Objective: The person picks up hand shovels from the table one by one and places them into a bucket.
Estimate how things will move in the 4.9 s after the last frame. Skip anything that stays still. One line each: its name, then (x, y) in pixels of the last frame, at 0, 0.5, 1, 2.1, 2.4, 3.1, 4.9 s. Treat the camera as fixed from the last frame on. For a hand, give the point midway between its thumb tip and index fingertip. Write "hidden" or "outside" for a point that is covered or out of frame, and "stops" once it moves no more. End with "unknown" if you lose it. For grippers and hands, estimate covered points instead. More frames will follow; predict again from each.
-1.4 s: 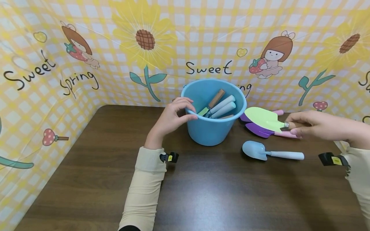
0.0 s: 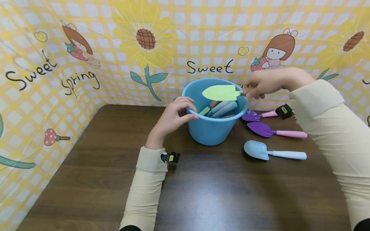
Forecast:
light green trowel with wooden handle: (232, 93) (218, 92) (211, 93) (205, 110) (206, 110) (209, 111) (209, 111)
right hand: (241, 97) (226, 92) (217, 93) (205, 106) (206, 106) (211, 86) unknown

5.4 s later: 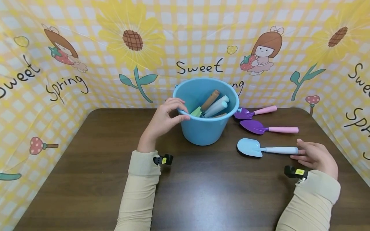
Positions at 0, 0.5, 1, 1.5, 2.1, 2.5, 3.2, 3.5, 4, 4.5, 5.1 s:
light blue shovel: (264, 150) (265, 149) (266, 146) (266, 145) (265, 145) (266, 143) (272, 134) (276, 129) (279, 124) (288, 116) (276, 113)
right hand: (289, 143) (279, 142) (277, 141) (281, 134) (282, 128) (283, 127) (295, 122) (302, 119) (310, 115) (327, 113) (322, 108)

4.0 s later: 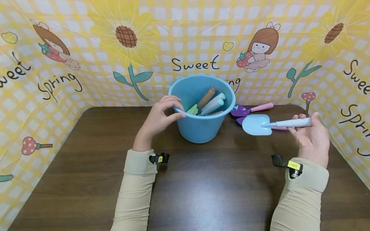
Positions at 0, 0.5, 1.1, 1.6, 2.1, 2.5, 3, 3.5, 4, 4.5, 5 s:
light blue shovel: (272, 124) (282, 117) (274, 113) (258, 105) (248, 91) (236, 83) (223, 76) (212, 75) (202, 79) (198, 87) (195, 94)
right hand: (306, 112) (322, 111) (318, 106) (300, 93) (285, 73) (269, 59) (250, 47) (228, 40) (213, 44) (201, 54) (191, 67)

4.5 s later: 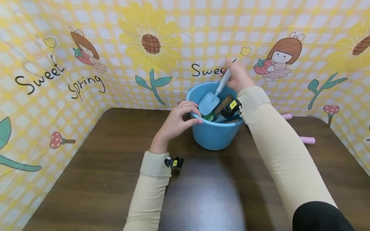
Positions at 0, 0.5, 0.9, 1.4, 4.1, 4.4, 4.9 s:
light blue shovel: (216, 94) (212, 100) (210, 105) (210, 110) stops
purple pointed trowel with pink handle: (307, 140) (307, 140) (307, 140) (307, 140) (307, 140) (307, 140) (278, 134)
right hand: (220, 61) (210, 74) (205, 81) (209, 77) unknown

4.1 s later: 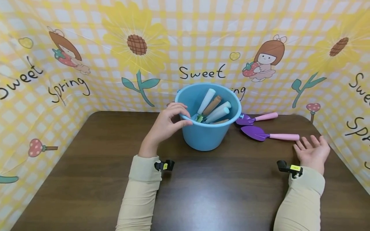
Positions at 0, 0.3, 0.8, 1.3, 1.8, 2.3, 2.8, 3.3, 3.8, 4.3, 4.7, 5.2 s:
purple pointed trowel with pink handle: (268, 135) (268, 135) (264, 134) (264, 135) (267, 136) (268, 136) (270, 134) (275, 130) (282, 125) (290, 120) (293, 117) (289, 113)

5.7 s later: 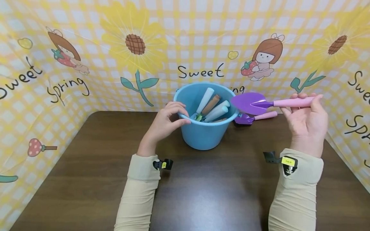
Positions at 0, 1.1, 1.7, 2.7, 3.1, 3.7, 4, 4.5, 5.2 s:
purple pointed trowel with pink handle: (272, 104) (237, 85) (223, 84) (206, 86) (203, 89) (201, 95) (199, 97) (197, 106) (196, 106)
right hand: (308, 95) (265, 63) (241, 56) (210, 55) (204, 59) (198, 65) (194, 71) (190, 80) (193, 76)

